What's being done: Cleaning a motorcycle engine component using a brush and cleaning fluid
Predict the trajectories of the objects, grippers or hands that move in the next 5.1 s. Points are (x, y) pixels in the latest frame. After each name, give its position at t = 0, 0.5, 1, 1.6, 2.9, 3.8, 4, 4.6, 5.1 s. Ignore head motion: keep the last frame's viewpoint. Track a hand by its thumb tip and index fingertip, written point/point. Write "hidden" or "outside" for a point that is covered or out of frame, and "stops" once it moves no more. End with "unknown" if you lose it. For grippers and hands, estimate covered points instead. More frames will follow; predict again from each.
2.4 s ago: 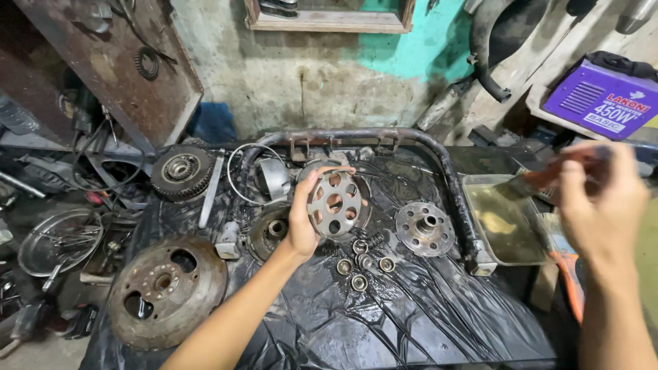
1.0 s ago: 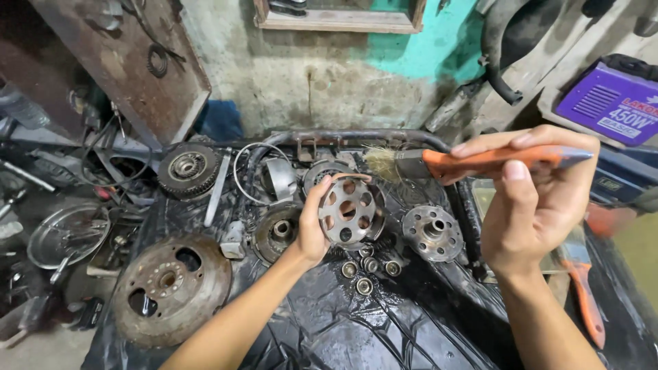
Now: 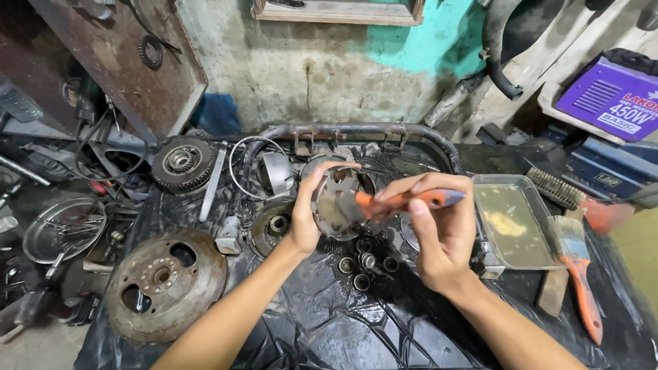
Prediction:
round perforated metal clutch drum: (341, 201) (337, 198) (332, 194) (330, 192) (374, 185) (384, 186) (365, 189) (356, 169) (360, 178)
paintbrush with orange handle and blue tip: (396, 202) (391, 201) (384, 201) (380, 215) (430, 161) (504, 145) (460, 171) (424, 167) (417, 189)
left hand: (315, 170)/(354, 170) (307, 166)/(347, 160) (300, 164)/(337, 157) (303, 166)/(337, 158) (354, 190)/(367, 185) (364, 192)/(356, 186) (354, 180)/(349, 177) (338, 171)/(339, 170) (340, 170)/(341, 175)
right hand: (419, 204)/(418, 193) (418, 201)/(418, 192) (409, 210)/(405, 199) (406, 224)/(403, 216) (467, 151)/(467, 147) (544, 143)/(548, 140) (498, 160)/(500, 153) (451, 158)/(452, 151) (446, 179)/(445, 175)

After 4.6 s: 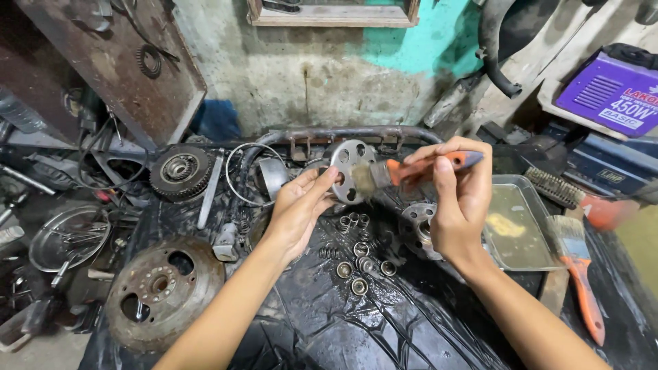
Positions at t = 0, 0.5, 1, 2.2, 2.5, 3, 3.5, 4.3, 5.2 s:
paintbrush with orange handle and blue tip: (416, 170) (409, 192) (377, 211) (431, 167) (417, 179) (405, 198) (410, 193) (424, 178) (422, 169)
left hand: (333, 174)/(335, 173) (336, 174)/(337, 178) (343, 173)/(345, 176) (323, 164)/(328, 170) (325, 164)/(330, 169) (335, 173)/(337, 173) (332, 172)/(336, 174) (340, 177)/(346, 177) (331, 177)/(338, 176)
right hand: (443, 160)/(444, 153) (438, 182)/(437, 177) (393, 209)/(388, 203) (461, 157)/(461, 152) (451, 160)/(450, 155) (425, 203)/(424, 201) (439, 196)/(438, 191) (456, 180)/(452, 176) (455, 161)/(459, 158)

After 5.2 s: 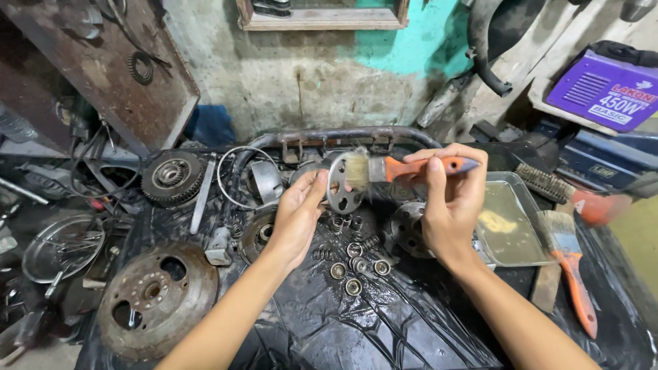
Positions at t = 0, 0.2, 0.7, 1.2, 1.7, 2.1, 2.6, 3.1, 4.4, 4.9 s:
round perforated metal clutch drum: (345, 183) (345, 181) (342, 179) (341, 176) (341, 177) (339, 176) (330, 171) (329, 169) (343, 179) (340, 180)
paintbrush with orange handle and blue tip: (409, 168) (411, 167) (385, 194) (391, 199) (393, 193) (411, 169) (404, 183) (393, 192) (409, 167) (403, 171)
left hand: (322, 178)/(329, 177) (322, 179)/(331, 179) (317, 174)/(327, 173) (316, 171)/(327, 170) (315, 169)/(327, 168) (312, 166)/(325, 166) (303, 163)/(314, 163) (307, 165)/(317, 162) (326, 171)/(337, 170) (320, 169)/(337, 168)
right hand: (441, 159)/(446, 156) (446, 157)/(449, 155) (410, 200)/(412, 196) (418, 196)/(417, 191) (423, 190)/(423, 184) (435, 167)/(435, 162) (423, 170)/(422, 168) (412, 181)/(412, 178) (432, 165)/(434, 159) (430, 172)/(432, 165)

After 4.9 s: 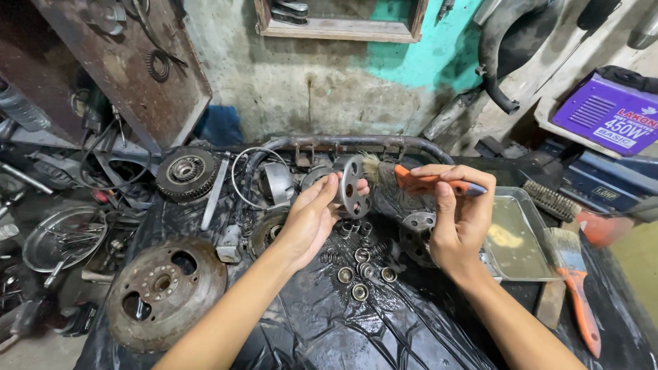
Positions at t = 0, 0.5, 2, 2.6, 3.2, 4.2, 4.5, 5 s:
paintbrush with orange handle and blue tip: (419, 180) (413, 192) (408, 197) (418, 188) (423, 184) (410, 195) (429, 178) (407, 201)
left hand: (335, 174)/(350, 174) (331, 178)/(339, 172) (330, 177)/(339, 170) (354, 186)/(349, 170) (338, 178)/(350, 171) (330, 174)/(341, 168) (337, 183)/(348, 178) (334, 177)/(345, 171)
right hand: (446, 182)/(448, 176) (441, 193)/(444, 190) (428, 191)/(429, 186) (460, 193)/(459, 189) (458, 187)/(459, 181) (444, 183)/(448, 179) (452, 168)/(455, 165) (433, 202)/(437, 202)

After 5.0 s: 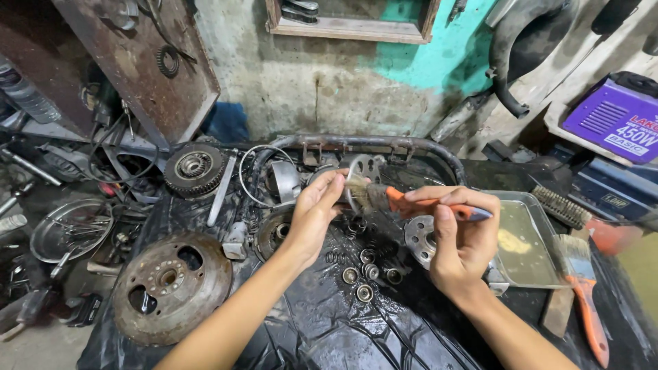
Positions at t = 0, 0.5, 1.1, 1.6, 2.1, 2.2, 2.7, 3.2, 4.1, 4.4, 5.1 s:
paintbrush with orange handle and blue tip: (416, 202) (435, 181) (420, 200) (434, 177) (425, 206) (425, 201) (425, 188) (426, 188) (424, 183) (413, 181) (428, 179)
right hand: (443, 204)/(446, 205) (456, 175)/(455, 172) (462, 196)/(460, 193) (463, 175)/(466, 171) (455, 191)/(454, 186) (450, 182)/(447, 179) (446, 191)/(449, 186) (444, 180)/(444, 179) (448, 176)/(449, 172) (442, 190)/(444, 182) (450, 173)/(453, 169)

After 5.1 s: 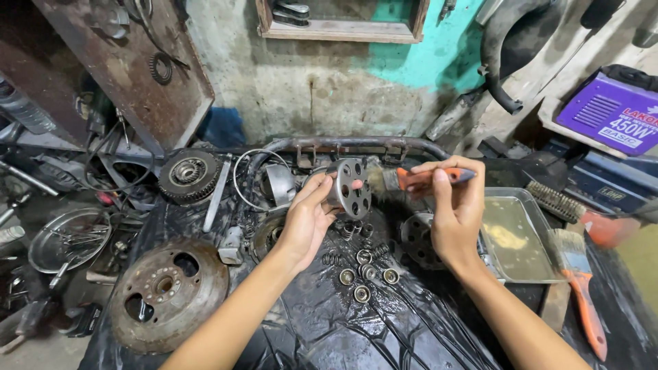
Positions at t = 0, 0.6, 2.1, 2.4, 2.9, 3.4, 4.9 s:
paintbrush with orange handle and blue tip: (419, 178) (408, 193) (417, 181) (412, 188) (410, 205) (404, 194) (420, 176)
right hand: (441, 171)/(444, 166) (449, 184)/(446, 178) (439, 170)/(440, 167) (438, 185)/(435, 181) (442, 195)/(439, 190) (446, 190)/(441, 182) (455, 181)/(453, 175)

